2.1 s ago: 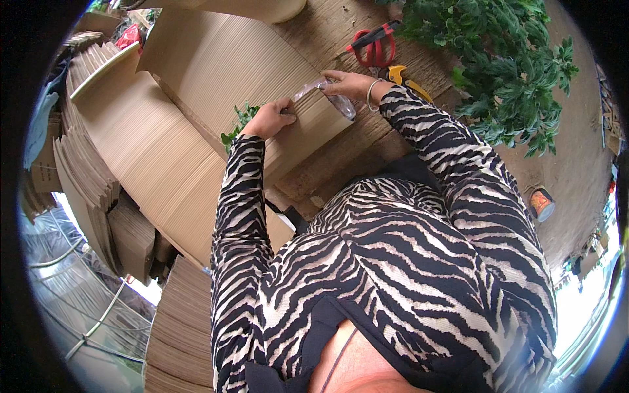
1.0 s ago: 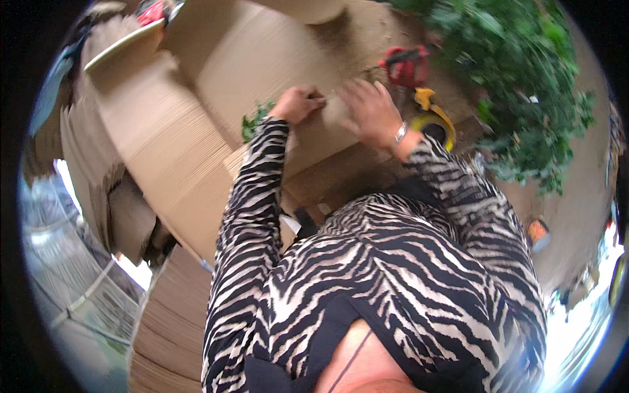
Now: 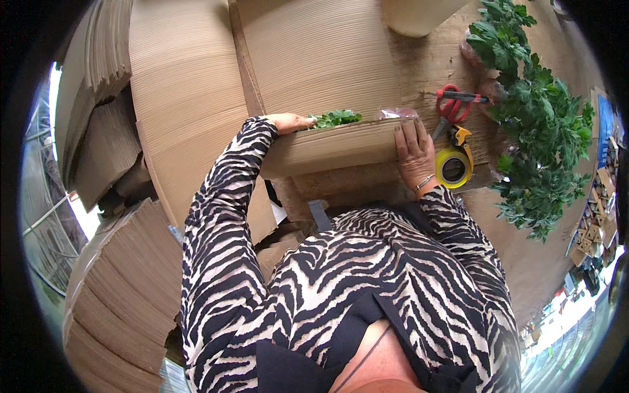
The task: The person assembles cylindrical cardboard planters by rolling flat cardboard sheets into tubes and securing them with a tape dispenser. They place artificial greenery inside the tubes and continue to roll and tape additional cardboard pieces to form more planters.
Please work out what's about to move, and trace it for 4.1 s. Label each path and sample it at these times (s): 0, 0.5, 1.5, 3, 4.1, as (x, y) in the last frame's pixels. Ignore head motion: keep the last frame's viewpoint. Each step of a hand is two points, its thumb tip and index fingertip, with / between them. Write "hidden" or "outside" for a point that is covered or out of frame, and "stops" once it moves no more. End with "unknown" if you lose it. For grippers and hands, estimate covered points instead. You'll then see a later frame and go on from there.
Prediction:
corrugated cardboard wrapping sheet: (339, 142) (333, 120) (325, 120) (337, 113) (325, 114)
leafy plant in plastic-wrapped pot: (336, 119) (338, 93) (319, 88) hidden hidden
left hand: (317, 119)/(311, 125) (306, 88)/(302, 94) (329, 98)/(326, 86) (333, 95)/(332, 104) (298, 101)/(294, 100)
right hand: (400, 147)/(395, 128) (403, 142)/(398, 96) (397, 124)/(377, 99) (386, 131)/(368, 93) (387, 132)/(369, 81)

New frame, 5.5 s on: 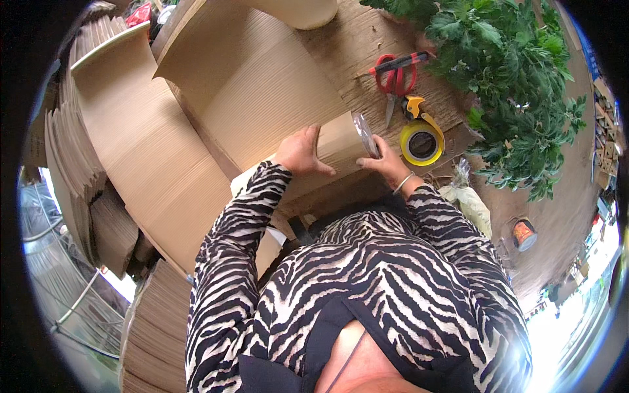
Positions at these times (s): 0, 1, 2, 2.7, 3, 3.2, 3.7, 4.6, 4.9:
corrugated cardboard wrapping sheet: (310, 162) (305, 165) (298, 148) (295, 155) (297, 161) (296, 161) (295, 164) (295, 159) (273, 153)
left hand: (331, 171)/(318, 131) (331, 156)/(326, 126) (331, 150)/(318, 103) (338, 157)/(322, 113) (341, 159)/(321, 114) (340, 158)/(321, 114) (339, 147)/(325, 111) (286, 165)/(283, 134) (325, 144)/(297, 97)
right hand: (357, 162)/(366, 133) (365, 159)/(338, 114) (364, 143)/(337, 111) (365, 145)/(344, 131) (370, 145)/(347, 134) (368, 144)/(343, 131) (356, 132)/(322, 113) (353, 132)/(316, 109) (349, 135)/(308, 92)

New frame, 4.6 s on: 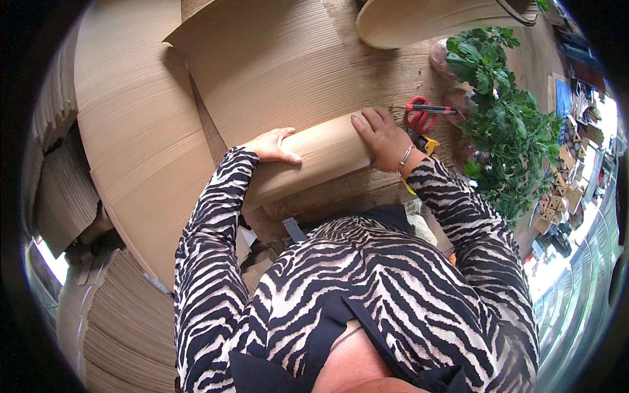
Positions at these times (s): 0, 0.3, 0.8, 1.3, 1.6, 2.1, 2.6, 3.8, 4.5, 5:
corrugated cardboard wrapping sheet: (310, 159) (292, 147) (303, 137) (287, 124) (297, 105) (308, 164) (309, 168) (306, 153) (293, 183) (299, 168)
left hand: (299, 163)/(294, 130) (348, 153)/(336, 101) (341, 148)/(334, 105) (340, 133)/(329, 78) (325, 110)/(317, 65) (337, 179)/(336, 134) (337, 172)/(336, 131) (337, 148)/(336, 116) (347, 186)/(326, 138) (330, 162)/(316, 128)
right hand: (374, 150)/(354, 119) (372, 151)/(347, 100) (365, 137)/(348, 111) (362, 122)/(335, 78) (354, 99)/(375, 66) (359, 182)/(368, 150) (363, 177)/(354, 135) (355, 161)/(367, 108) (357, 165)/(337, 136) (360, 149)/(334, 124)

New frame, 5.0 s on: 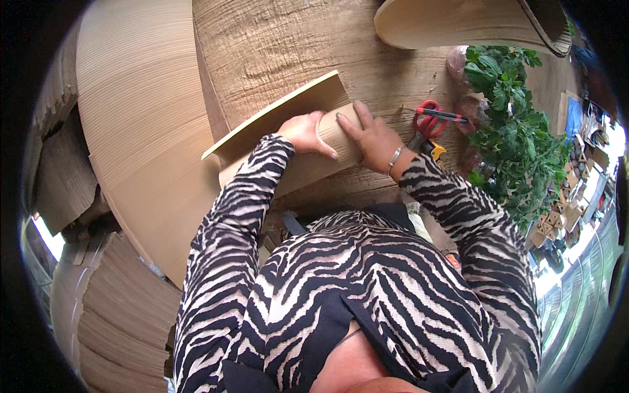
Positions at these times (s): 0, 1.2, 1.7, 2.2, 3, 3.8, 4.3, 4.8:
corrugated cardboard wrapping sheet: (300, 159) (312, 188) (321, 188) (320, 192) (310, 195) (308, 200) (309, 198) (314, 198)
red and black utility knife: (439, 114) (439, 114) (439, 114) (439, 114) (359, 150) (268, 187) (320, 169) (377, 151)
left hand: (332, 155)/(320, 118) (349, 197)/(339, 151) (343, 204)/(336, 162) (345, 205)/(337, 167) (354, 199)/(346, 169) (361, 201)/(359, 198) (361, 196)/(358, 178) (357, 199)/(353, 177)
right hand: (364, 145)/(339, 117) (371, 174)/(374, 143) (336, 107)/(337, 96) (409, 125)/(407, 118) (376, 169)/(360, 135) (274, 181)/(261, 181) (327, 171)/(307, 168) (400, 155)/(371, 154)

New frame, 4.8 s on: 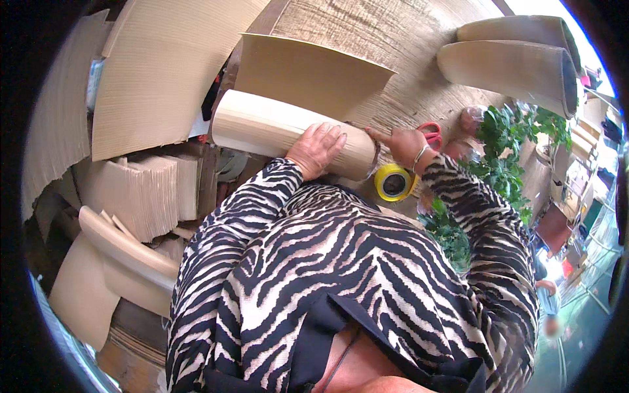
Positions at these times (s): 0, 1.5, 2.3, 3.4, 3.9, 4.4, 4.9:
corrugated cardboard wrapping sheet: (292, 133) (298, 136) (295, 135) (303, 159) (299, 160) stops
red and black utility knife: (371, 133) (433, 125) stops
corrugated cardboard strip: (310, 77) (310, 77) (323, 17) (338, 22) stops
left hand: (329, 160)/(344, 135) (327, 156)/(340, 135) (327, 168)/(344, 136) (349, 139)/(352, 135) (343, 142)/(344, 139) (341, 140)/(342, 136) (326, 174)/(345, 145)
right hand: (393, 146)/(369, 130) (368, 35)/(371, 33) (400, 42)/(426, 33) (341, 180)/(345, 153) (337, 179)/(335, 165) (337, 180)/(333, 163) (335, 186)/(337, 164)

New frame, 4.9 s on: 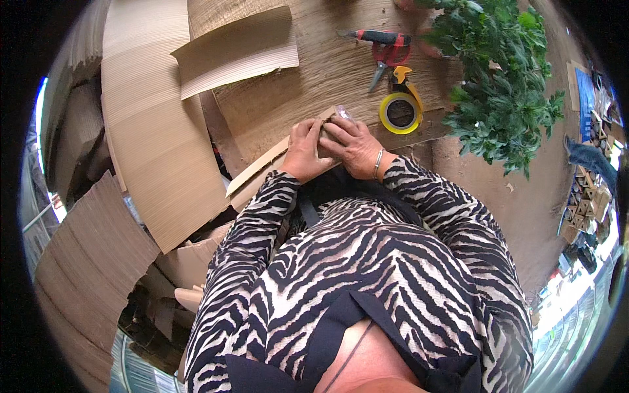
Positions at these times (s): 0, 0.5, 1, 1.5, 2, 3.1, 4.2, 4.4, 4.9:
corrugated cardboard wrapping sheet: (290, 160) (295, 161) (290, 161) (287, 164) (292, 167) (290, 164) (262, 127) (263, 126) (274, 110)
yellow tape dispenser: (401, 107) (395, 104) (387, 138) (354, 130) (367, 135) (373, 173) (337, 112) (350, 143) (339, 111)
left hand: (329, 155)/(320, 120) (334, 158)/(325, 123) (342, 157)/(337, 121) (347, 159)/(343, 129) (350, 165)/(347, 139) (356, 157)/(341, 109) (323, 111)/(309, 68) (319, 114)/(302, 67) (305, 89)/(301, 54)
right hand: (343, 158)/(322, 140) (403, 104)/(416, 89) (392, 135)/(395, 106) (351, 117)/(357, 95) (350, 126)/(354, 102) (375, 181)/(379, 149) (343, 131)/(345, 97) (357, 163)/(358, 126) (348, 130)/(345, 101)

